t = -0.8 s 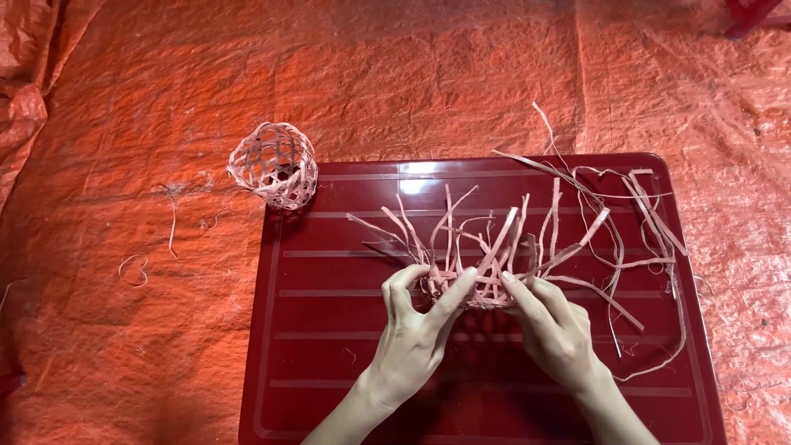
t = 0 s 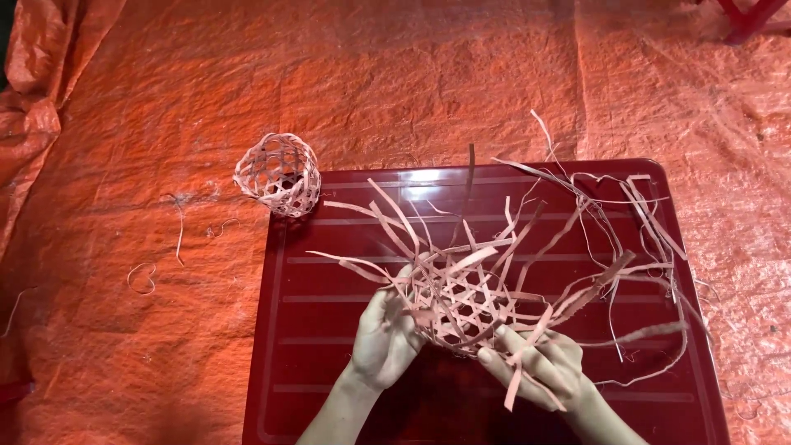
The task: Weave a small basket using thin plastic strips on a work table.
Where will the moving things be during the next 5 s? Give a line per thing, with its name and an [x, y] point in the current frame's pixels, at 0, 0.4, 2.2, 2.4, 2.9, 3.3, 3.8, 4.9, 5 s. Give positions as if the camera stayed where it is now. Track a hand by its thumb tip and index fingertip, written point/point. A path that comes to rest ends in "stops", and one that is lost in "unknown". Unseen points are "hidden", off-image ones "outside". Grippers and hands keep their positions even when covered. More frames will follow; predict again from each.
unfinished woven basket with loose strip ends: [457, 303] [454, 316] [490, 277] [469, 282] [456, 288] [462, 292] [466, 300] [479, 297] [481, 295]
left hand: [394, 291]/[403, 309] [390, 298]/[420, 255] [448, 333]/[403, 288] [475, 339]/[477, 334] [467, 324]/[475, 320] [443, 317]/[438, 302] [439, 324]/[426, 297] [475, 334]/[451, 306] [481, 340]/[451, 312]
right hand: [500, 342]/[484, 352] [503, 357]/[488, 367] [537, 318]/[521, 311] [520, 326]/[496, 317] [490, 340]/[501, 332] [515, 346]/[552, 352] [538, 335]/[554, 305] [503, 319]/[520, 329] [506, 321]/[520, 330]

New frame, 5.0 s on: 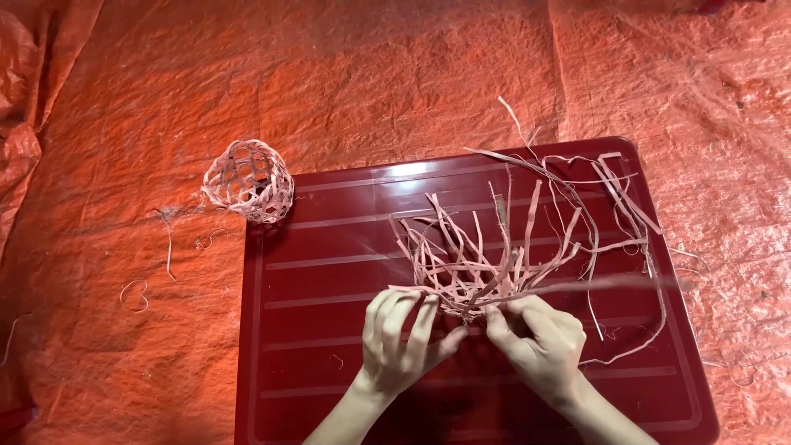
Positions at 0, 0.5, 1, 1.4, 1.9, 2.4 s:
unfinished woven basket with loose strip ends: [465, 284] [443, 301] stops
left hand: [467, 329]/[434, 304] [464, 350]/[453, 326] [458, 334]/[435, 306] [462, 334]/[435, 298] [462, 335]/[435, 298] [461, 335]/[436, 308]
right hand: [491, 308]/[506, 316] [472, 331]/[470, 324] [466, 337]/[466, 328] [464, 340]/[461, 332] [476, 335]/[466, 318] [474, 313]/[481, 316]

